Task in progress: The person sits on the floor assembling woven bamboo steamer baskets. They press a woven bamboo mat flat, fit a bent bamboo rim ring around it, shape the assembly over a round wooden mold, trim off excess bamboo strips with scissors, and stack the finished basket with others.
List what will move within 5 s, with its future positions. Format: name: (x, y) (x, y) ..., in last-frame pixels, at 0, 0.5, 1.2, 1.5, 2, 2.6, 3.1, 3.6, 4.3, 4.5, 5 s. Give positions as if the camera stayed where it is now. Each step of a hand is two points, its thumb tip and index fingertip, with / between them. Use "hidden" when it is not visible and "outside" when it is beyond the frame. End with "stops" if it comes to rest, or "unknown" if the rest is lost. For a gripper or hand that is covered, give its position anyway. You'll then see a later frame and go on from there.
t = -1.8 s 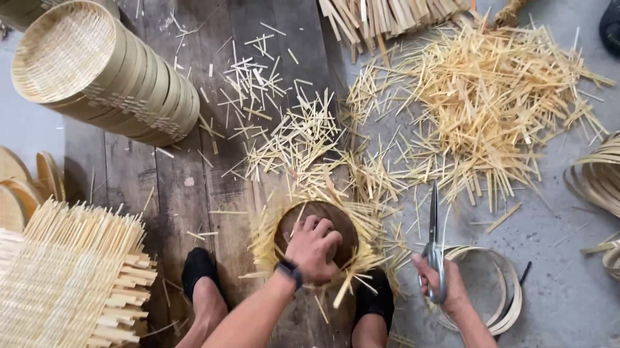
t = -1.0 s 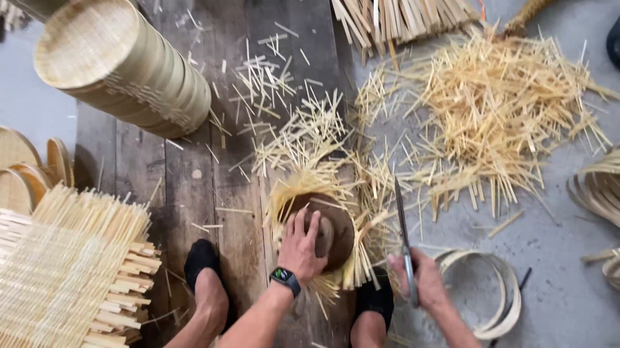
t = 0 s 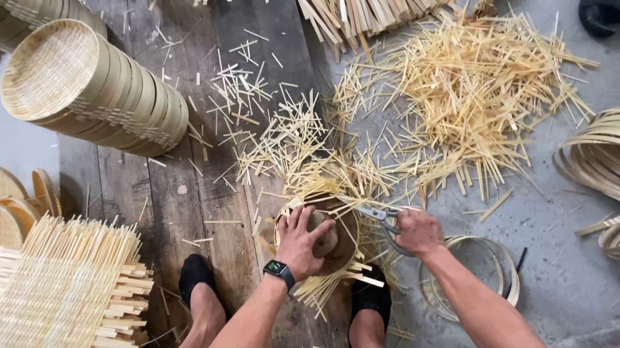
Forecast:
metal scissors: (379, 216) (373, 215) (380, 223) (367, 210) (365, 209) (366, 211) (371, 214) (368, 213) (371, 219) (372, 215) (372, 210)
left hand: (320, 255)/(331, 218) (338, 248)/(296, 211) (328, 260)/(312, 206) (337, 246)/(309, 208) (333, 254)/(320, 211) (335, 255)/(325, 211) (333, 260)/(326, 212) (335, 263)/(331, 215) (332, 260)/(329, 217) (329, 265)/(331, 219) (327, 265)/(334, 219)
right hand: (395, 223)/(401, 218) (388, 224)/(399, 217) (390, 229)/(394, 222) (380, 222)/(380, 206) (383, 228)/(388, 216) (378, 224)/(390, 202) (385, 221)/(392, 214) (392, 222)/(394, 216) (381, 225)/(398, 210) (391, 225)/(396, 221) (382, 226)/(401, 206)

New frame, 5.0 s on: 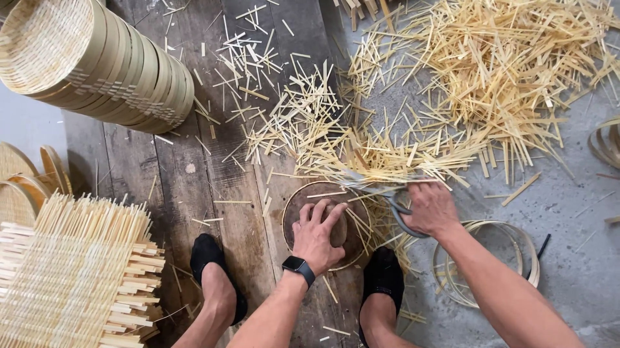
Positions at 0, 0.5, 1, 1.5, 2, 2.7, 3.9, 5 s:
metal scissors: (386, 194) (379, 198) (441, 218) (446, 158) (429, 174) stops
round wooden mold: (326, 225) (328, 228) (325, 230) (323, 231) (325, 237) (323, 238) (324, 229) (339, 231)
bunch of bamboo trimmings: (402, 162) (402, 162) (402, 162) (461, 97) hidden hidden hidden hidden
left hand: (337, 251)/(345, 205) (335, 255)/(346, 213) (348, 236)/(311, 205) (344, 237)/(308, 204) (334, 191)/(329, 178) (343, 190)/(337, 188) (294, 250)/(300, 249) (302, 248)/(299, 223)
right hand: (394, 211)/(416, 190) (396, 204)/(405, 200) (430, 224)/(446, 225) (435, 179)/(448, 180) (386, 222)/(387, 215) (364, 231)/(366, 232) (362, 248)/(360, 251) (337, 245)/(351, 214)

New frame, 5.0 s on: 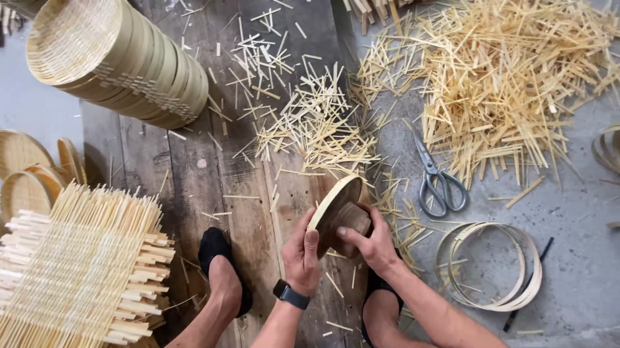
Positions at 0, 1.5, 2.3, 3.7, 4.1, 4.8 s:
round wooden mold: (347, 220) (420, 200) (417, 195) (315, 213) stops
round woven bamboo basket: (332, 208) (75, 18) (86, 28) (70, 41) stops
square woven bamboo mat: (82, 266) (82, 266) (82, 266) (85, 281) (74, 277) (92, 274)
left hand: (311, 232)/(309, 211) (101, 65)/(117, 57) (114, 80)/(120, 61) (155, 259)/(161, 254) (133, 252)/(137, 254) (194, 267)/(188, 244)
right hand: (345, 234)/(359, 206) (407, 213)/(429, 182) (407, 210)/(429, 179) (358, 224)/(350, 232) (368, 224)/(360, 236) (376, 230)/(366, 234)

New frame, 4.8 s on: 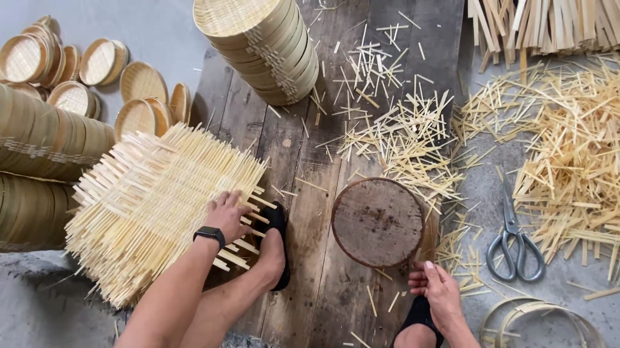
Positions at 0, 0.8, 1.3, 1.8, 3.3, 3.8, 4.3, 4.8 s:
square woven bamboo mat: (167, 203) (248, 174) (391, 228) (386, 222) (395, 226) (388, 237) stops
bamboo rim ring: (538, 327) (538, 327) (538, 327) (538, 327) outside outside outside outside
bamboo rim ring: (545, 330) (545, 330) (545, 330) (545, 330) outside outside outside outside
left hand: (249, 231)/(250, 209) (251, 203)/(262, 189) (355, 294)/(373, 286) (366, 262)/(389, 231) (381, 269)/(398, 232) (442, 298)/(449, 272) (541, 332)/(553, 328) (430, 231)/(442, 232)
right hand: (429, 263)/(415, 264) (434, 258)/(420, 256) (451, 249)/(432, 240) (438, 239)/(432, 234) outside outside outside outside

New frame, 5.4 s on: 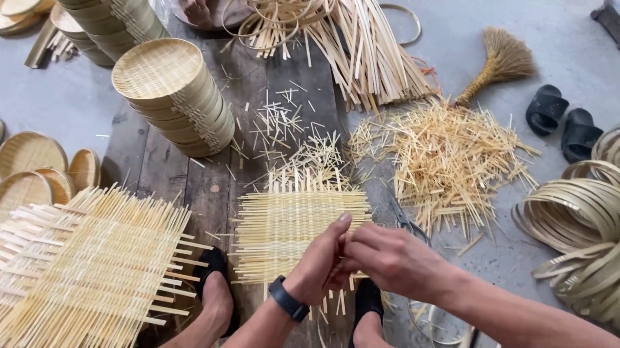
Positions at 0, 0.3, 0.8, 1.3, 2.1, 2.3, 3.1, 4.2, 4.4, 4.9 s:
square woven bamboo mat: (300, 235) (300, 235) (300, 235) (300, 235) (300, 235) (300, 235) (300, 235) (317, 205) (313, 200) (312, 214)
bamboo rim ring: (349, 253) (346, 250) (344, 209) (333, 230) (308, 224) (308, 225) (307, 227) (317, 207) (313, 204) (312, 214)
left hand: (344, 219)/(348, 255) (332, 216)/(337, 258) (271, 198)/(285, 206) (272, 203)/(274, 224) (267, 231)/(264, 231) (267, 229)/(262, 223) (270, 235)/(265, 228) (305, 185)/(307, 183) (304, 188)/(307, 185) (306, 191)/(302, 202)
right hand: (352, 263)/(357, 256) (350, 262)/(348, 256) (414, 203)/(393, 218) (394, 203)/(394, 227) (345, 223)/(347, 213) (344, 223)/(346, 217) (345, 221)/(349, 219) (291, 264)/(293, 227) (295, 262)/(292, 226) (321, 197)/(318, 198)

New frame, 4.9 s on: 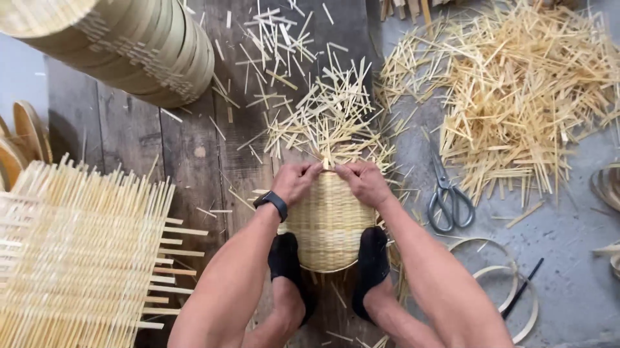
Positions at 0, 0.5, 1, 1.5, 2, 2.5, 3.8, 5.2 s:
metal scissors: (445, 189) (445, 189) (445, 189) (445, 189) (418, 191) (446, 216) (381, 213) (397, 220)
round wooden mold: hidden hidden hidden (324, 201) (319, 215) (327, 223) (337, 230) (332, 230)
square woven bamboo mat: (326, 217) (321, 220) (317, 219) (321, 201) (317, 219) (326, 228) (338, 236) (331, 232)
bamboo rim ring: (326, 220) (320, 223) (317, 221) (329, 210) (319, 218) (326, 226) (337, 232) (332, 231)
left hand: (319, 166)/(313, 177) (310, 172)/(308, 179) (287, 171)/(277, 193) (322, 256)/(329, 239) (346, 231)/(307, 184) (336, 265)/(350, 217) (347, 252)/(341, 204) (350, 245)/(316, 204)
right hand: (338, 174)/(334, 174) (352, 177)/(343, 178) (385, 183)/(382, 179) (450, 228)/(451, 221) (415, 218)/(424, 208) (416, 245)/(419, 239) (395, 227)/(409, 216) (407, 226)/(412, 213)

